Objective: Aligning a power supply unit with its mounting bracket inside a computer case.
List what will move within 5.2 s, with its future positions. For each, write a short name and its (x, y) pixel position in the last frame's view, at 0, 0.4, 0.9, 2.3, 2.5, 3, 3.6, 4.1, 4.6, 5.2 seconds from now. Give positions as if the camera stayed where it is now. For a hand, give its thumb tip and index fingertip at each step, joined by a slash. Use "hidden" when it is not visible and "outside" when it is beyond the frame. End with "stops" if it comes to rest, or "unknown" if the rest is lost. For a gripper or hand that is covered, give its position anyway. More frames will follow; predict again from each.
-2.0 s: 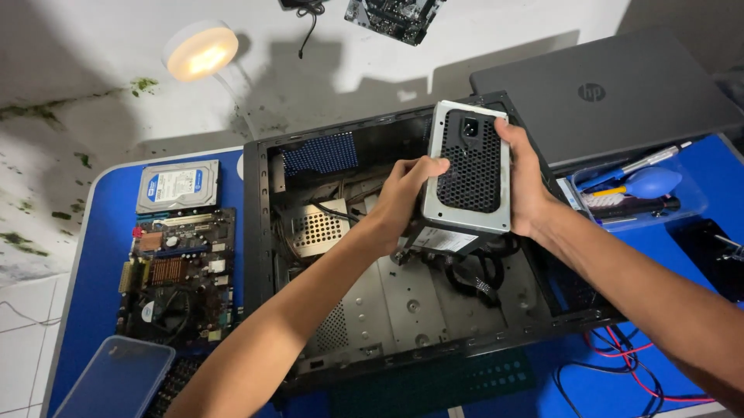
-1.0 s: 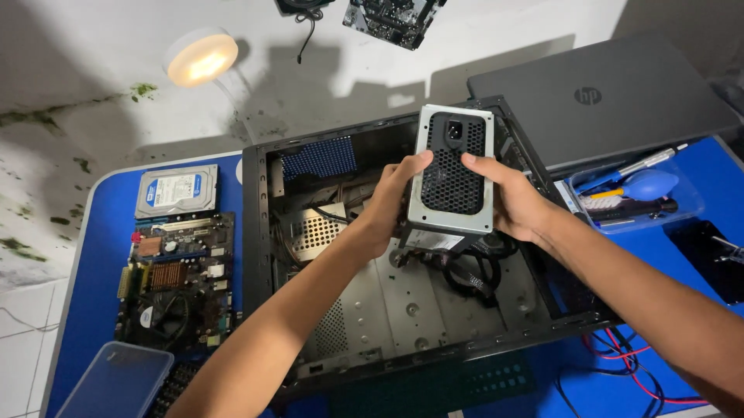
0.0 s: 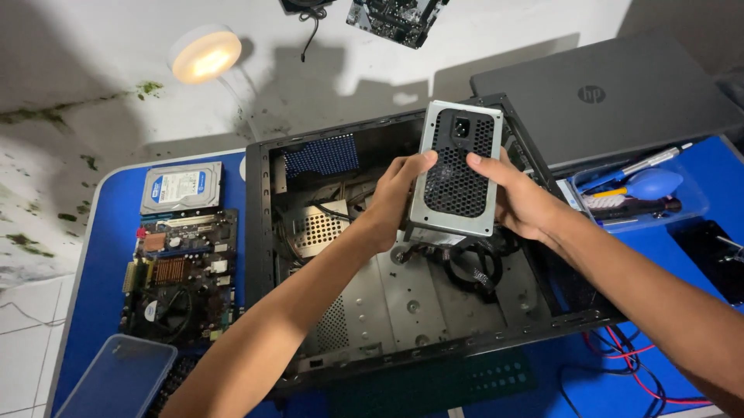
black power supply unit: (456, 174) (466, 169) (485, 163) (483, 162) (470, 166) (451, 168) (456, 163) (455, 165) (461, 167) (462, 162)
silver metal mounting bracket: (458, 168) (473, 151) (509, 131) (501, 135) (477, 149) (453, 136) (459, 135) (462, 137) (477, 131) (477, 119)
left hand: (436, 148)/(433, 159) (434, 136)/(429, 162) (463, 180)/(420, 155) (448, 149)/(422, 154) (452, 156)/(413, 164) (441, 155)/(411, 161) (446, 156)/(415, 157) (450, 147)/(414, 160) (464, 167)/(410, 161) (464, 169)/(404, 160)
right hand: (461, 146)/(468, 139) (488, 131)/(462, 149) (519, 110)/(479, 124) (518, 114)/(482, 127) (497, 125)/(463, 147) (485, 145)/(441, 178) (484, 162)/(455, 190) (473, 143)/(446, 173) (488, 136)/(472, 154) (500, 132)/(480, 148)

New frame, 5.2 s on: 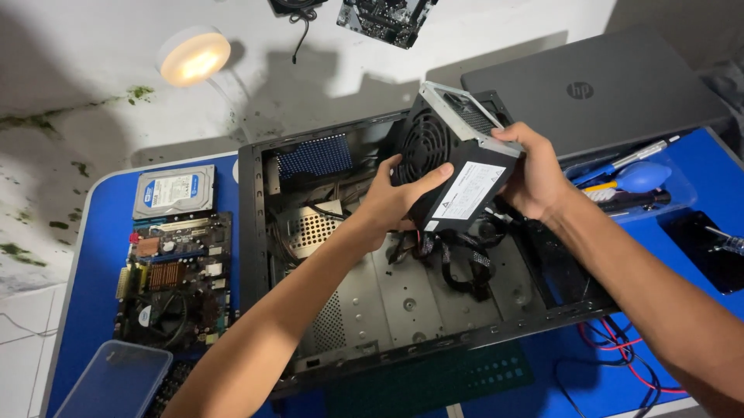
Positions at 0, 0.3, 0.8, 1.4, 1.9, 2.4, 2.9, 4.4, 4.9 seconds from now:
black power supply unit: (456, 159) (451, 155) (435, 134) (431, 133) (428, 135) (440, 142) (452, 156) (458, 192) (451, 199)
silver metal mounting bracket: (470, 117) (464, 103) (435, 70) (431, 68) (427, 69) (435, 77) (457, 116) (459, 193) (453, 201)
left hand: (458, 165)/(399, 159) (443, 149)/(400, 156) (390, 114)/(410, 160) (384, 110)/(409, 160) (384, 116)/(407, 166) (394, 120)/(409, 167) (432, 184)/(399, 165) (449, 179)/(417, 172) (426, 165)/(413, 180)
right hand: (492, 129)/(474, 146) (490, 100)/(451, 118) (464, 120)/(461, 92) (474, 127)/(468, 95) (476, 128)/(465, 88) (501, 121)/(481, 103) (531, 97)/(490, 141) (495, 105)/(436, 147) (502, 109)/(438, 151)

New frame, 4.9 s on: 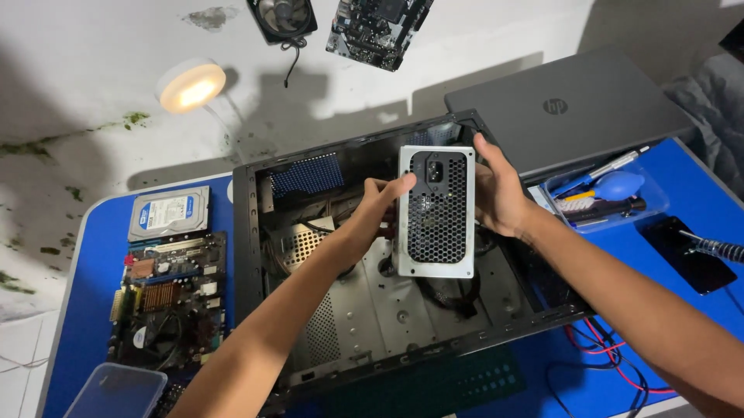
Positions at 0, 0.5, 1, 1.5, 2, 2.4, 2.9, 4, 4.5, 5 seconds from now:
black power supply unit: (436, 210) (436, 218) (440, 219) (439, 211) (420, 207) (420, 208) (424, 202) (422, 199) (447, 183) (447, 178)
silver metal mounting bracket: (437, 211) (437, 219) (440, 219) (439, 211) (420, 207) (420, 208) (424, 202) (423, 194) (454, 174) (453, 174)
left hand: (410, 178)/(400, 194) (421, 184)/(400, 162) (422, 185)/(404, 160) (413, 179)/(403, 168) (402, 163)/(398, 149) (404, 166)/(400, 145) (400, 161)/(395, 152) (399, 150)/(396, 142) (383, 154)/(391, 154) (408, 171)/(409, 174)
right hand: (477, 125)/(422, 165) (457, 145)/(420, 172) (454, 149)/(422, 171) (455, 149)/(423, 166) (415, 226)/(433, 167) (417, 227)/(429, 164) (439, 174)/(417, 176) (439, 152)/(414, 176) (468, 148)/(442, 162) (469, 144)/(439, 159)

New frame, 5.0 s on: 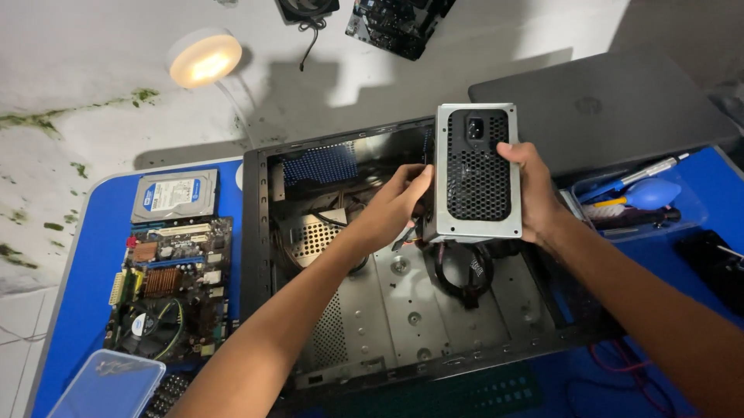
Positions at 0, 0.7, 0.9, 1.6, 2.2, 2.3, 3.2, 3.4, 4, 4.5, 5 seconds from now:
black power supply unit: (474, 175) (477, 186) (478, 189) (484, 196) (486, 198) (487, 196) (477, 189) (468, 192) (467, 193) (469, 197) (473, 204)
silver metal mounting bracket: (479, 171) (482, 185) (484, 188) (492, 198) (494, 200) (493, 199) (483, 188) (469, 192) (469, 193) (472, 197) (476, 204)
left hand: (435, 165)/(432, 168) (434, 177)/(433, 171) (437, 181)/(432, 167) (450, 189)/(433, 160) (449, 195)/(440, 165) (452, 198)/(442, 168) (431, 178)/(435, 172) (447, 180)/(426, 173) (476, 193)/(432, 125) (477, 197)/(433, 130) (476, 207)/(435, 143)
right hand: (500, 139)/(464, 154) (506, 157)/(466, 159) (507, 160)/(466, 159) (517, 175)/(487, 115) (517, 182)/(485, 116) (518, 183)/(485, 114) (506, 168)/(472, 150) (483, 166)/(463, 136) (479, 173)/(469, 140) (471, 103)/(493, 138) (480, 126)/(503, 155)

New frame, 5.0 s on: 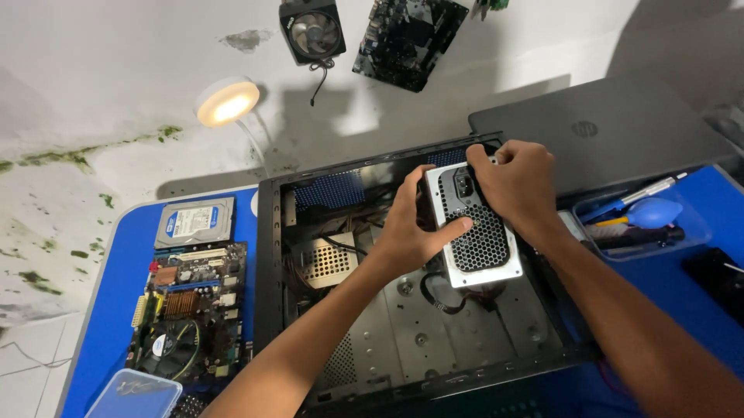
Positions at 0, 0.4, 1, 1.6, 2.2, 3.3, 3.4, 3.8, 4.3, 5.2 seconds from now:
black power supply unit: (471, 224) (471, 224) (468, 224) (468, 215) (472, 214) (478, 215) (477, 215) (478, 215) (477, 214) (468, 204)
silver metal mounting bracket: (474, 224) (473, 223) (471, 224) (480, 213) (517, 183) (561, 181) (550, 184) (545, 192) (541, 197) (533, 128)
left hand: (473, 227)/(434, 168) (471, 222)/(435, 166) (421, 180)/(441, 163) (444, 191)/(429, 163) (442, 203)/(423, 155) (468, 212)/(435, 162) (468, 212)/(435, 162) (465, 214)/(432, 165) (463, 212)/(431, 163) (446, 202)/(456, 179)
right hand: (476, 152)/(498, 178) (481, 149)/(499, 175) (483, 146)/(495, 173) (498, 122)/(489, 138) (511, 124)/(507, 151) (542, 115)/(505, 135) (538, 115)/(506, 135) (528, 119)/(502, 139) (522, 125)/(501, 142) (552, 134)/(557, 165)

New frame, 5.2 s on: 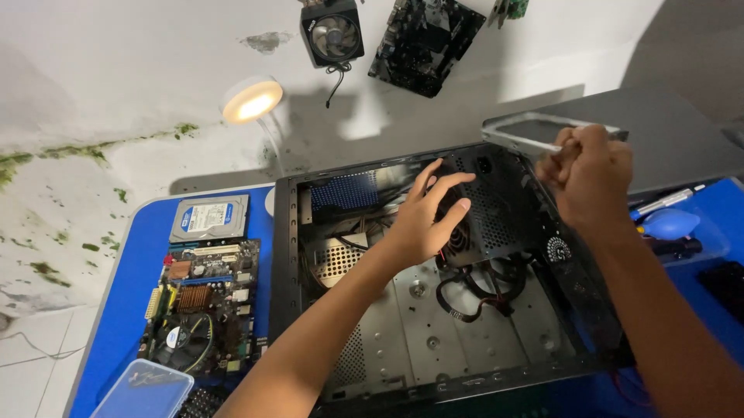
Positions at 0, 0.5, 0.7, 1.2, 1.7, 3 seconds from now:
silver metal mounting bracket: (552, 134) (501, 126) (488, 144) (467, 157) (480, 179) (532, 141)
left hand: (464, 204)/(474, 181) (468, 201)/(475, 180) (465, 200)/(474, 183) (442, 174)/(458, 179) (489, 236)/(469, 162) (515, 250)/(473, 157)
right hand: (571, 140)/(576, 170) (543, 147)/(557, 182) (527, 158)/(535, 185) (506, 168)/(497, 167) (494, 155)/(500, 145) (546, 127)/(541, 167)

